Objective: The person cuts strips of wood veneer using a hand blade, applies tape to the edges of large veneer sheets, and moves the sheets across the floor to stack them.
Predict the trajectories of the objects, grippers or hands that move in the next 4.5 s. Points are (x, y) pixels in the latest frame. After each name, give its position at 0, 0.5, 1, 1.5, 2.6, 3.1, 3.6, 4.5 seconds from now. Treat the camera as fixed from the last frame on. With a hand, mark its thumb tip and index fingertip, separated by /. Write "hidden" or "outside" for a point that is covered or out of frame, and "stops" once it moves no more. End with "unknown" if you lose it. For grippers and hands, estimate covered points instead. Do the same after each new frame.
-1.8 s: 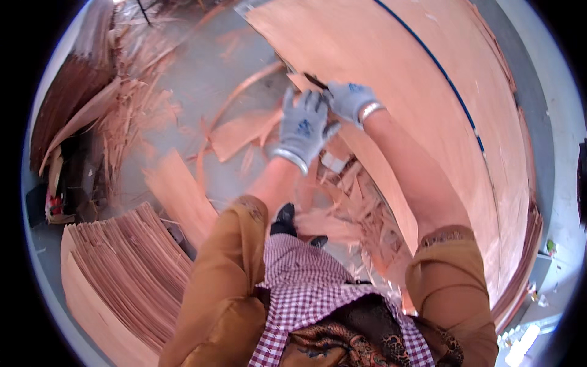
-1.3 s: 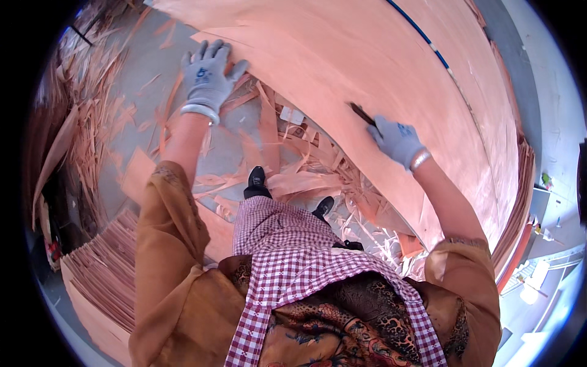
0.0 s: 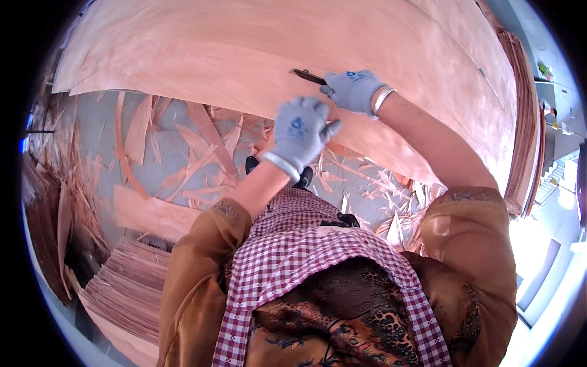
black utility knife: (311, 77) (372, 131) (421, 181) (355, 97) (353, 222) (388, 188) (315, 63) (362, 113)
long narrow veneer strip: (266, 96) (291, 105) (291, 93) (280, 88) (294, 101) (257, 91) (240, 70) (240, 70)
short white tape strip: hidden hidden hidden hidden hidden (377, 201) (299, 81) (355, 124)
left hand: (332, 125)/(328, 108) (280, 95)/(269, 81) (269, 83)/(259, 69) (275, 89)/(265, 75) (268, 91)/(259, 79) (279, 95)/(274, 75) (282, 94)/(280, 76) (275, 93)/(292, 74)
right hand: (325, 89)/(334, 88) (381, 146)/(389, 143) (426, 188)/(429, 182) (363, 105)/(365, 99) (351, 239)/(342, 229) (379, 197)/(377, 192) (302, 78)/(302, 76) (362, 130)/(363, 127)

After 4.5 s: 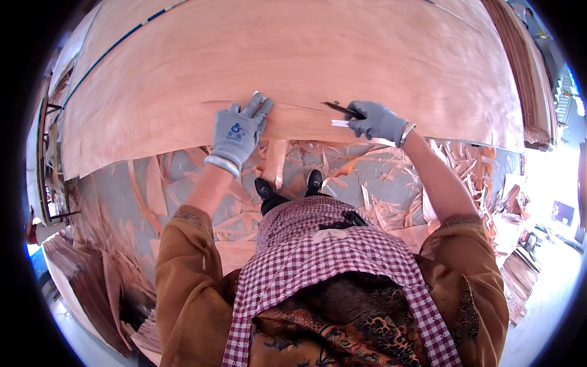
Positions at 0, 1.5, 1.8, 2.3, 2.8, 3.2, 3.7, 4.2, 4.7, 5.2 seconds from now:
black utility knife: (343, 110) (353, 112) (262, 120) (157, 143) (166, 143) (259, 134) (287, 130) (395, 137) (406, 142) (282, 124)
short white tape strip: (341, 123) (353, 127) hidden hidden hidden hidden hidden (361, 125) (361, 125) hidden
left hand: (259, 123)/(268, 101) (228, 164)/(217, 154) (167, 165)/(152, 161) (125, 156)/(116, 153) (125, 154)/(115, 152) (124, 161)/(117, 154) (186, 142)/(162, 137) (183, 144)/(159, 138) (185, 145)/(165, 141) (195, 140)/(174, 135)
right hand: (348, 126)/(350, 123) (361, 121)/(361, 118) (274, 126)/(277, 122) (165, 143)/(175, 135) (177, 145)/(183, 136) (270, 139)/(280, 131) (303, 137)/(309, 127) (405, 144)/(411, 140) (408, 154)/(404, 150) (285, 134)/(282, 133)

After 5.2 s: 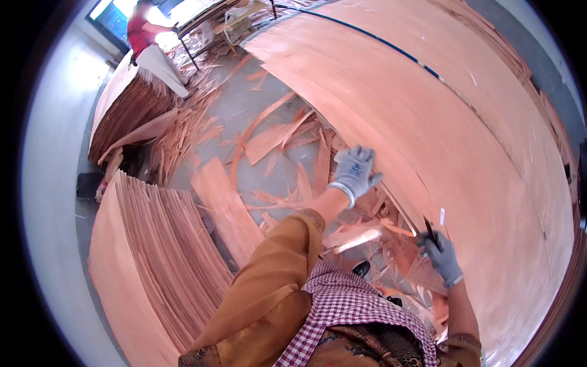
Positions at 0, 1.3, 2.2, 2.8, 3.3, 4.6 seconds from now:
black utility knife: (431, 233) (352, 97) (289, 85) (330, 126) (296, 50) (297, 58)
left hand: (378, 175)/(370, 153) (269, 73)/(273, 76) (274, 74)/(274, 76) (263, 89)/(266, 90) (215, 117)/(219, 118) (273, 11)/(276, 17)
right hand: (428, 240)/(424, 237) (348, 103)/(350, 106) (289, 89)/(296, 89) (330, 130)/(339, 133) (292, 54)/(295, 60) (294, 57)/(294, 62)

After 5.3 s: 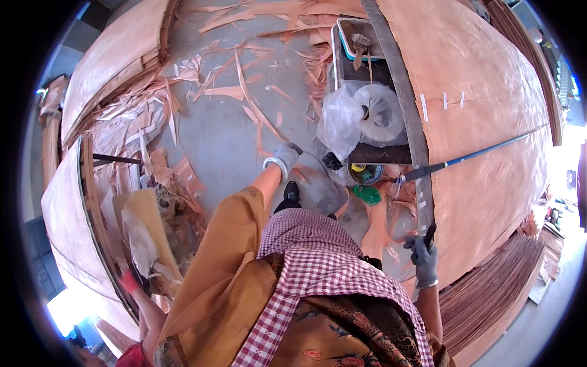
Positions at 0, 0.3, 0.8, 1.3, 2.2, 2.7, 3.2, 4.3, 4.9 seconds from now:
black utility knife: (429, 235) (422, 241) (426, 221) (427, 194) (419, 74) (466, 94) hidden (372, 63) (367, 63)
long white perforated tape strip: hidden hidden (274, 119) (302, 121) (380, 46) (439, 80) (501, 141) (354, 24) (309, 19)
left hand: (295, 153)/(302, 152) (328, 120)/(330, 118) (314, 102)/(314, 102) (314, 126)/(319, 126) (406, 86)/(406, 85) (438, 118)/(436, 117) (418, 112)/(415, 112) (343, 36)/(342, 39) (280, 10)/(284, 6)
right hand: (420, 238)/(412, 240) (410, 246)/(403, 248) (417, 224)/(413, 224) (415, 194)/(409, 197) (406, 75)/(410, 65) (458, 96)/(454, 85) unknown

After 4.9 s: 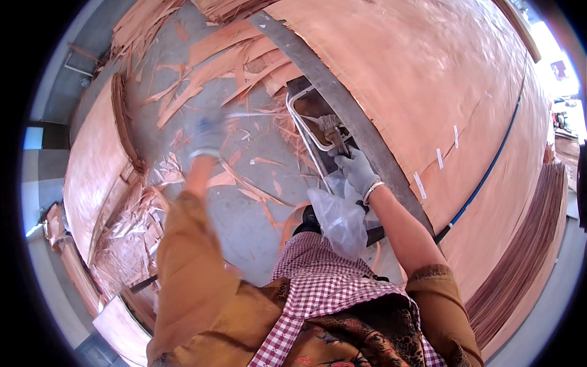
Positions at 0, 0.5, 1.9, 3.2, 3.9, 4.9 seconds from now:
black utility knife: (343, 145) hidden (477, 323) (496, 249) (505, 228) (526, 184)
long white perforated tape strip: (257, 114) (298, 129) (474, 310) (494, 256) (506, 232) (525, 194)
wooden-handled brush: (334, 134) (345, 163) hidden hidden hidden hidden
left hand: (220, 122)/(222, 114) (197, 267)/(192, 267) (475, 288)/(475, 286) (489, 267)/(494, 257) (504, 240)/(507, 232) (526, 198)/(528, 190)
right hand: (335, 159)/(330, 155) (335, 198)/(336, 192) (473, 327)/(476, 322) (496, 255)/(496, 252) (507, 230)/(507, 226) (527, 191)/(526, 190)

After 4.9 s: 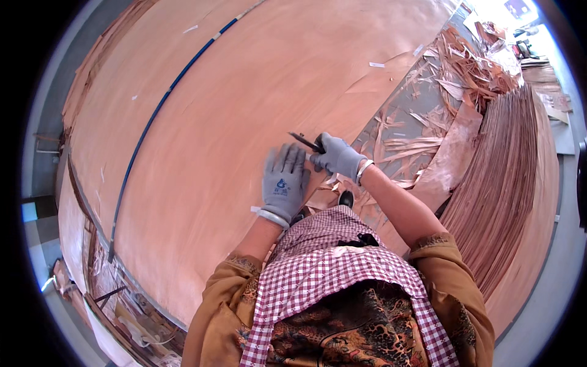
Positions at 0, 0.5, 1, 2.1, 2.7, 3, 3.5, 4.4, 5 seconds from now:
black utility knife: (307, 142) (344, 88) (377, 86) (388, 111) (279, 339) (235, 346) (165, 263) (178, 255) (168, 263)
long white perforated tape strip: (314, 163) (336, 101) (360, 94) (379, 133) (285, 334) (245, 360) (173, 324) (176, 289) (176, 289)
long blue pole with black handle: (150, 124) (150, 124) (150, 124) (150, 124) (150, 124) (150, 124) (150, 124) (150, 124) (191, 160)
left hand: (304, 174)/(300, 154) (332, 124)/(329, 106) (344, 108)/(344, 92) (375, 148)/(376, 150) (286, 347)/(285, 341) outside (168, 319)/(166, 317) (139, 290)/(139, 287) (124, 256)/(122, 244)
right hand: (315, 156)/(321, 152) (347, 101)/(352, 100) (380, 91)/(381, 94) (391, 124)/(380, 118) (289, 345)/(285, 337) (243, 350)/(241, 348) (175, 271)/(173, 269) (182, 262)/(186, 261) (168, 266)/(173, 268)

